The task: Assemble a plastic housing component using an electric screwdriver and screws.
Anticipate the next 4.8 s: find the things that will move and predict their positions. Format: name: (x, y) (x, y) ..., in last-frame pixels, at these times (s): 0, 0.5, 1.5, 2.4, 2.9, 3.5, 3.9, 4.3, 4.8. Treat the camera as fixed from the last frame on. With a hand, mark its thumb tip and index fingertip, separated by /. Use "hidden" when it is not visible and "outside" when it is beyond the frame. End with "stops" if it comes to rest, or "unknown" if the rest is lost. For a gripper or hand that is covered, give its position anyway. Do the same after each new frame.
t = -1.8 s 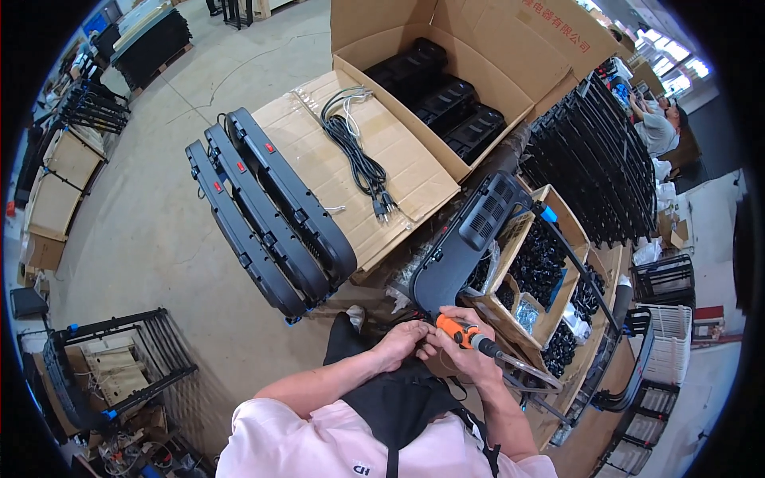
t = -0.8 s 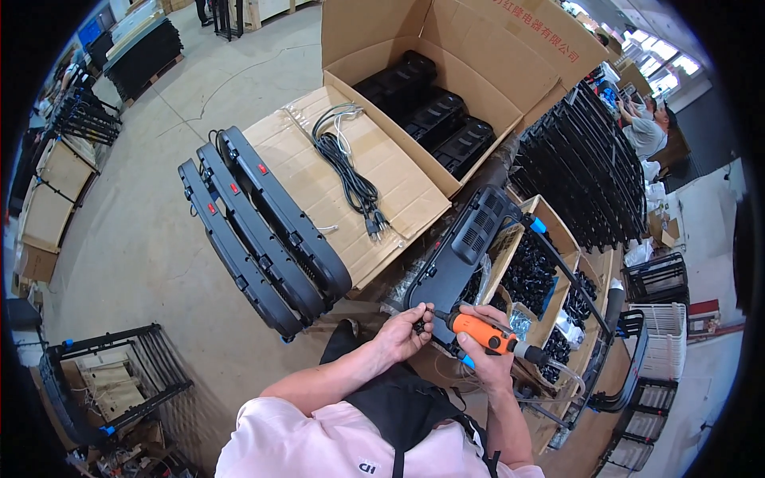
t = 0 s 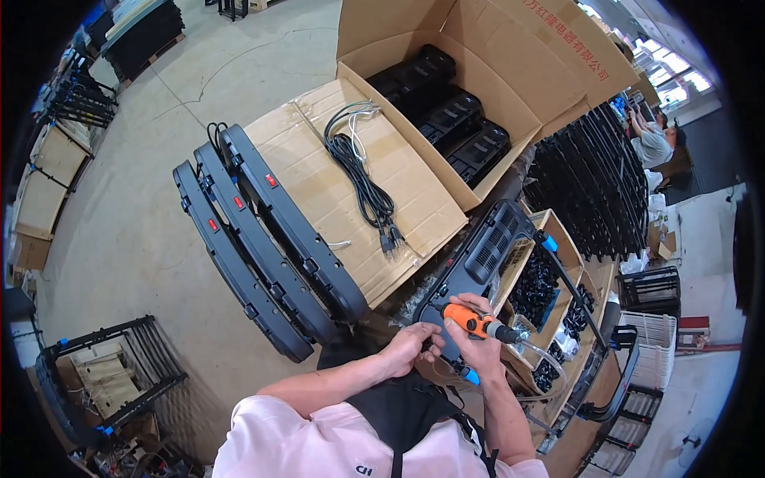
orange electric screwdriver: (471, 321) (465, 314) (539, 337) (583, 254) (569, 234) (565, 228) (576, 240) (575, 235) (566, 215)
left hand: (431, 328)/(440, 334) (431, 335)/(440, 339) (462, 299)/(469, 303) (515, 295)/(520, 299) (513, 295)/(516, 298) (514, 251)/(517, 261) (513, 231)/(520, 235) (515, 228)/(521, 231) (520, 238)/(528, 242)
right hand: (450, 325)/(463, 299) (443, 317)/(449, 296) (520, 339)/(534, 315) (572, 252)/(580, 239) (556, 232)/(562, 221) (552, 229)/(556, 219) (562, 239)/(568, 224) (562, 235)/(567, 219) (551, 214)/(557, 200)

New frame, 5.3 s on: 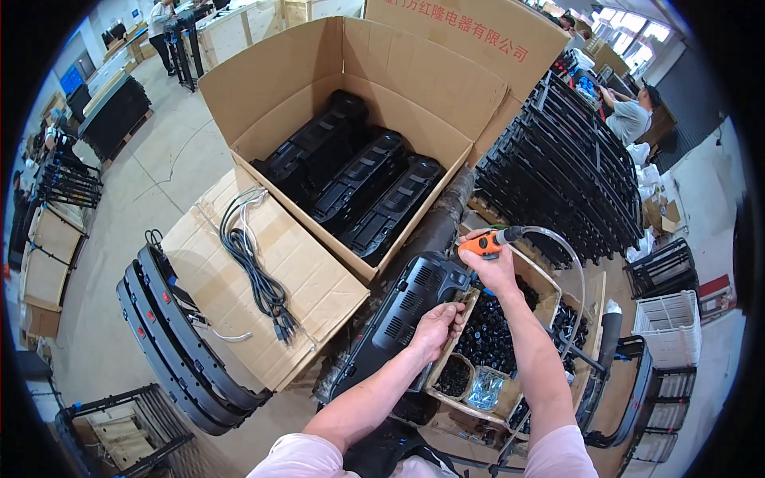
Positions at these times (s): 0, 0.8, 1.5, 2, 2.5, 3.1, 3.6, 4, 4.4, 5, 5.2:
orange electric screwdriver: (484, 244) (493, 278) (470, 278) (440, 260) (439, 256) (538, 430) outside outside (463, 432) (458, 424) (458, 424)
left hand: (452, 306)/(463, 309) (429, 276)/(438, 281) (421, 279)/(435, 278) (435, 322)/(448, 324) (432, 360)/(444, 364) (428, 378)/(438, 382) (422, 409)/(427, 405) (432, 440)/(413, 432) (429, 435)/(411, 432) (447, 403)/(438, 394) (532, 340)/(534, 331)
right hand: (465, 254)/(471, 241) (469, 286)/(479, 255) (449, 282)/(460, 253) (425, 267)/(432, 246) (425, 265)/(433, 242) (516, 419)/(539, 399) outside/(527, 475) outside/(468, 476) (463, 426)/(457, 424) (455, 470)/(454, 471) (481, 475)/(479, 473)

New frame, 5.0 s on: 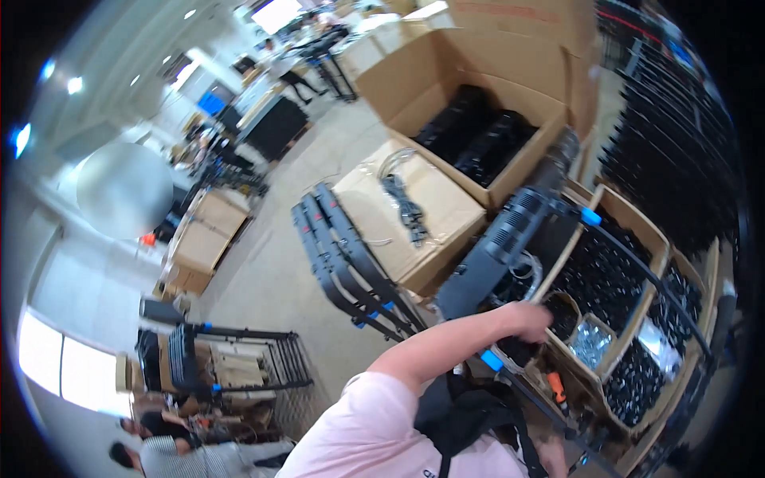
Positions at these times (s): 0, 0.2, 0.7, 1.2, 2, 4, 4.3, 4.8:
dark plastic console housing on metal frame: (493, 253) (493, 253) (493, 253) (493, 253) (508, 264) (291, 289) (310, 299) (327, 280)
left hand: (542, 335)/(538, 329) (620, 262)/(623, 256) (620, 127)/(613, 115) (516, 120)/(515, 124) (485, 363)/(488, 369) (282, 281)/(285, 273) (299, 274)/(300, 267) (322, 250)/(321, 242)
right hand: (534, 441)/(533, 445) (554, 441)/(554, 443) (589, 406)/(587, 408) (618, 335)/(613, 335) (626, 232)/(631, 249) (377, 386)/(379, 377) (378, 379)/(377, 370) (377, 358)/(378, 353)

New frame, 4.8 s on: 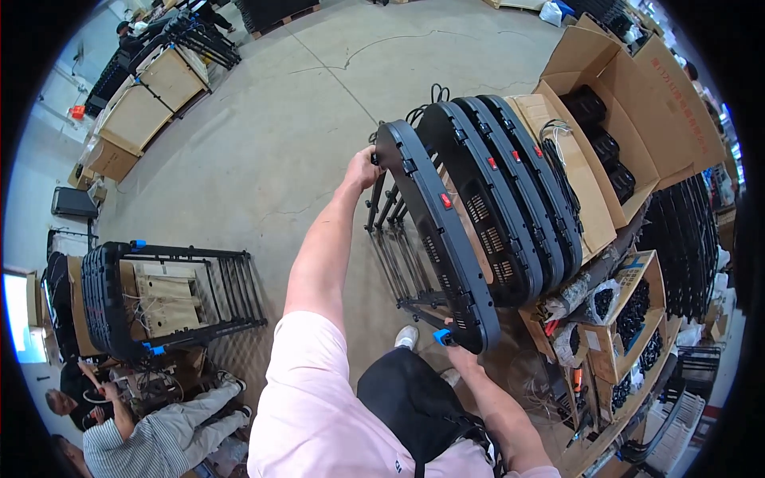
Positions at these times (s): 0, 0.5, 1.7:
dark plastic console housing on metal frame: (436, 233) (446, 204) (446, 204)
left hand: (385, 169)/(383, 155) (415, 251)/(424, 255) (426, 357)/(420, 354)
right hand: (445, 338)/(446, 331) (470, 372)/(472, 368) (490, 433)/(489, 434)

